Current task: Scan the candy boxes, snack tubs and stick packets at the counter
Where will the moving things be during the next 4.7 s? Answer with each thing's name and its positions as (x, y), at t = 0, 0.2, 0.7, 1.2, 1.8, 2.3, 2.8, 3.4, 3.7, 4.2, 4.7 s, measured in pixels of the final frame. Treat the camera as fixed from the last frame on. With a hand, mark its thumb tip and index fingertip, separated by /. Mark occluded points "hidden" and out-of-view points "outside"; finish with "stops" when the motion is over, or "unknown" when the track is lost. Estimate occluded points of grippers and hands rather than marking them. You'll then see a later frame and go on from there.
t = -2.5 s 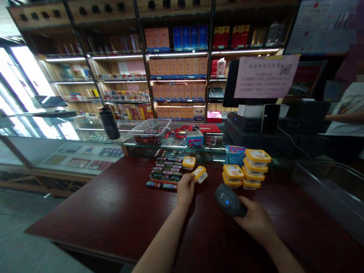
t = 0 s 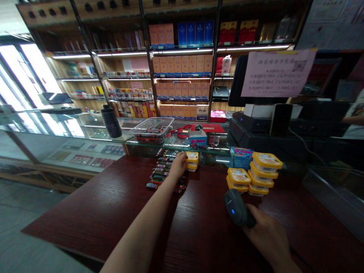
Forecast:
yellow-lidded snack tub: (239, 177) (239, 177) (239, 177) (239, 175) (206, 176) (205, 175) (207, 177) (193, 150) stops
left hand: (185, 163)/(189, 159) (194, 167)/(188, 154) (197, 167)/(186, 153) (232, 181)/(238, 178) (200, 182)/(202, 178) (201, 182)/(201, 181) (200, 182)/(203, 179) (186, 155)/(190, 152) (185, 157)/(190, 153) (193, 163)/(195, 156) (230, 188)/(234, 186)
right hand: (246, 218)/(242, 211) (247, 219)/(242, 211) (247, 218)/(242, 210) (247, 218)/(245, 213) (246, 223)/(242, 212) (247, 228)/(242, 217) (249, 222)/(246, 214) (246, 220)/(242, 216) (247, 221)/(242, 215) (247, 220)/(243, 215) (246, 220)/(246, 219)

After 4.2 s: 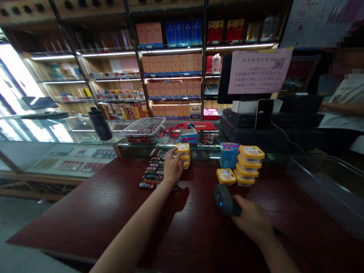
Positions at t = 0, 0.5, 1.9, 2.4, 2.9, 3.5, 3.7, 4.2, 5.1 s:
handheld barcode scanner: (225, 200) (225, 201) (228, 199) (226, 200) (226, 200) (253, 197) (269, 200) (266, 203) (229, 204)
yellow-lidded snack tub: (226, 176) (226, 175) (202, 172) (182, 140) stops
yellow-lidded snack tub: (251, 153) (251, 153) (251, 153) (251, 153) (251, 153) (251, 153) (254, 151) (231, 155) (202, 174)
left hand: (183, 161)/(185, 154) (220, 182)/(224, 180) (196, 178)/(199, 176) (177, 146)/(180, 144) (174, 147)/(178, 141) (228, 161)/(234, 153) (244, 158)/(251, 151) (221, 163)/(227, 158) (197, 181)/(199, 178)
right hand: (235, 210)/(232, 205) (234, 209)/(234, 209) (237, 209)/(234, 203) (236, 210)/(231, 205) (236, 208)/(232, 205) (259, 209)/(258, 203) (275, 214)/(274, 208) (268, 217)/(265, 208) (228, 216)/(229, 208)

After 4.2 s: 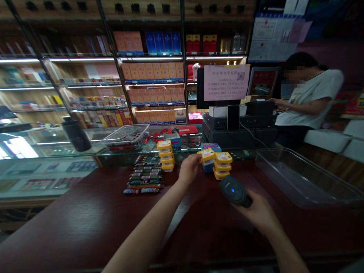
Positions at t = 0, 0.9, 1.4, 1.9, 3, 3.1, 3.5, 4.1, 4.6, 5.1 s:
handheld barcode scanner: (233, 191) (205, 197) (209, 192) (210, 193) (221, 186) (229, 185) (240, 190) (213, 197) stops
yellow-lidded snack tub: (206, 155) (183, 175) (174, 176) (178, 172) (177, 163) stops
yellow-lidded snack tub: (224, 158) (224, 158) (224, 158) (224, 158) (224, 158) (224, 158) (224, 158) (189, 175) (188, 175) (184, 168)
left hand: (198, 163)/(203, 158) (180, 182)/(182, 179) (170, 183)/(175, 178) (177, 178)/(179, 176) (200, 171)/(204, 160) (208, 168)/(213, 159) (220, 164)/(224, 158) (184, 179)/(186, 174) (184, 180)/(185, 175) (178, 173)/(181, 169)
right hand: (234, 202)/(233, 196) (205, 207)/(206, 201) (214, 199)/(215, 193) (216, 200)/(215, 195) (226, 194)/(227, 192) (232, 194)/(234, 191) (243, 200)/(245, 196) (212, 206)/(213, 199) (214, 204)/(214, 198) (219, 200)/(217, 194)

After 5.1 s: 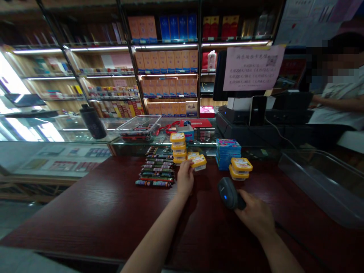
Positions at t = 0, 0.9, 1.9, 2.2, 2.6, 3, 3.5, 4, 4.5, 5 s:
handheld barcode scanner: (230, 194) (229, 195) (229, 196) (229, 196) (229, 196) (229, 195) (230, 193) (261, 195) (253, 197) (239, 202)
yellow-lidded snack tub: (198, 162) (194, 152) stops
yellow-lidded snack tub: (241, 165) (241, 165) (241, 165) (241, 165) (241, 165) (241, 165) (241, 165) (242, 163) (214, 167) (203, 171)
left hand: (192, 168)/(195, 164) (189, 160)/(192, 153) (199, 164)/(201, 160) (203, 165)/(201, 165) (200, 165)/(201, 163) (190, 158)/(191, 156) (206, 165)/(209, 158) (237, 169)/(241, 165) (208, 172)/(210, 168) (198, 177)/(199, 173)
right hand: (237, 202)/(235, 195) (239, 203)/(235, 195) (239, 204)/(234, 197) (239, 204)/(234, 197) (239, 204)/(235, 196) (239, 204)/(235, 197) (238, 202)/(236, 196) (266, 206)/(267, 203) (253, 210)/(252, 201) (237, 216)/(236, 205)

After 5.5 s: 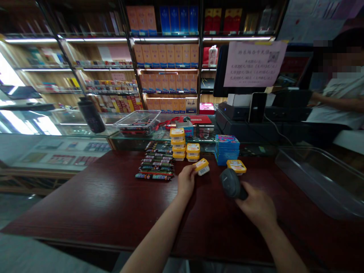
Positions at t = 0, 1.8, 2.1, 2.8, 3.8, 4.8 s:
handheld barcode scanner: (232, 184) (257, 193) (255, 195) (222, 195) (226, 187) (224, 187)
yellow-lidded snack tub: (201, 167) (193, 142) stops
yellow-lidded snack tub: (237, 167) (238, 165) (232, 168) (195, 167) (196, 158) (193, 134)
left hand: (195, 171)/(197, 168) (233, 171)/(236, 167) (227, 172)/(228, 171) (189, 172)/(190, 170) (188, 164)/(191, 162) (190, 153)/(194, 147)
right hand: (237, 194)/(238, 188) (262, 202)/(263, 202) (259, 204)/(261, 204) (222, 208)/(222, 200) (233, 194)/(231, 188) (232, 194)/(229, 189)

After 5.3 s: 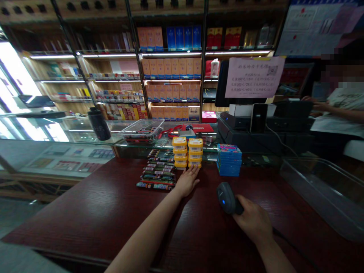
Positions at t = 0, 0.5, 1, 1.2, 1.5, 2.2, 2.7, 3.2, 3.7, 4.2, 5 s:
handheld barcode scanner: (227, 199) (229, 197) (229, 196) (229, 196) (229, 197) (229, 197) (232, 198) (237, 192) (237, 199) stops
flat blue candy box: (229, 149) (229, 149) (230, 149) (229, 150) (211, 157) (192, 172) (192, 171) (197, 171) (191, 179) (183, 174) (183, 174)
left hand: (198, 181)/(201, 170) (218, 161)/(222, 151) (224, 155)/(224, 154) (221, 155)/(222, 155) (206, 164)/(205, 163) (197, 180)/(194, 176) (196, 179)/(194, 176) (196, 179)/(195, 177) (191, 187)/(189, 189) (201, 178)/(202, 174) (223, 154)/(222, 156)
right hand: (236, 208)/(233, 201) (236, 205)/(236, 201) (236, 206)/(236, 201) (237, 206)/(236, 200) (237, 207)/(236, 202) (227, 208)/(228, 200) (228, 212)/(232, 212) (242, 201)/(242, 194) (244, 207)/(244, 201) stops

